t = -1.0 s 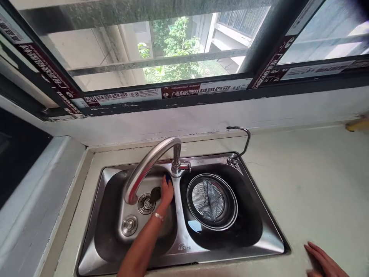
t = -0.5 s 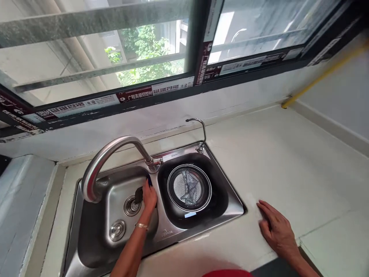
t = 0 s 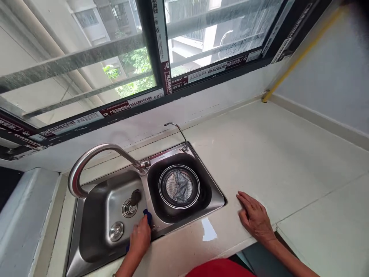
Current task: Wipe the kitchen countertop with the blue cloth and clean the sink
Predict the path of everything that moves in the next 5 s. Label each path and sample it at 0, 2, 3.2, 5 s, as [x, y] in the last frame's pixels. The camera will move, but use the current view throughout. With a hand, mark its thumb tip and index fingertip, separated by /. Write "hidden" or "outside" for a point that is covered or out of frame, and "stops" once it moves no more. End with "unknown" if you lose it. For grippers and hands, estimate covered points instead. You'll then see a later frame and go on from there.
blue cloth: [147, 218] [145, 195] [145, 197] hidden
steel pan with black handles: [179, 186] [179, 193] [191, 190] [222, 180]
left hand: [146, 226]/[148, 216] [150, 195]/[144, 191] [149, 194]/[144, 191] unknown
right hand: [243, 210]/[238, 195] [195, 193]/[198, 196] [212, 188]/[212, 186] [249, 187]/[251, 171]

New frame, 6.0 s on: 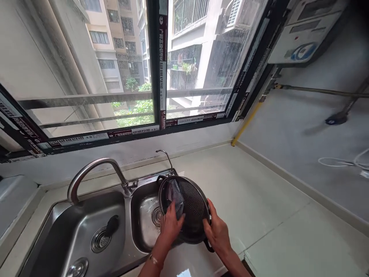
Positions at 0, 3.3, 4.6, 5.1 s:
steel pan with black handles: [184, 209] [216, 179] stops
silver mesh scrubbing cloth: [175, 198] [121, 269] [122, 268] [123, 265]
round metal drain strainer: [157, 217] hidden [177, 220] [177, 221]
left hand: [181, 214]/[177, 208] outside outside outside

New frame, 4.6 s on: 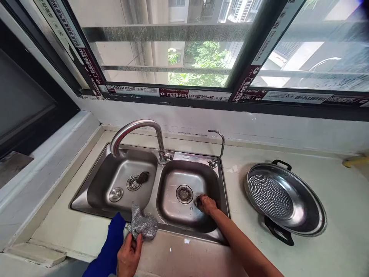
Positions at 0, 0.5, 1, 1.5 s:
round metal drain strainer: [199, 202] [199, 202] [198, 198] [185, 193]
right hand: [201, 206]/[199, 201] [200, 207]/[199, 201] [195, 201]/[197, 197] [188, 198]/[186, 192]

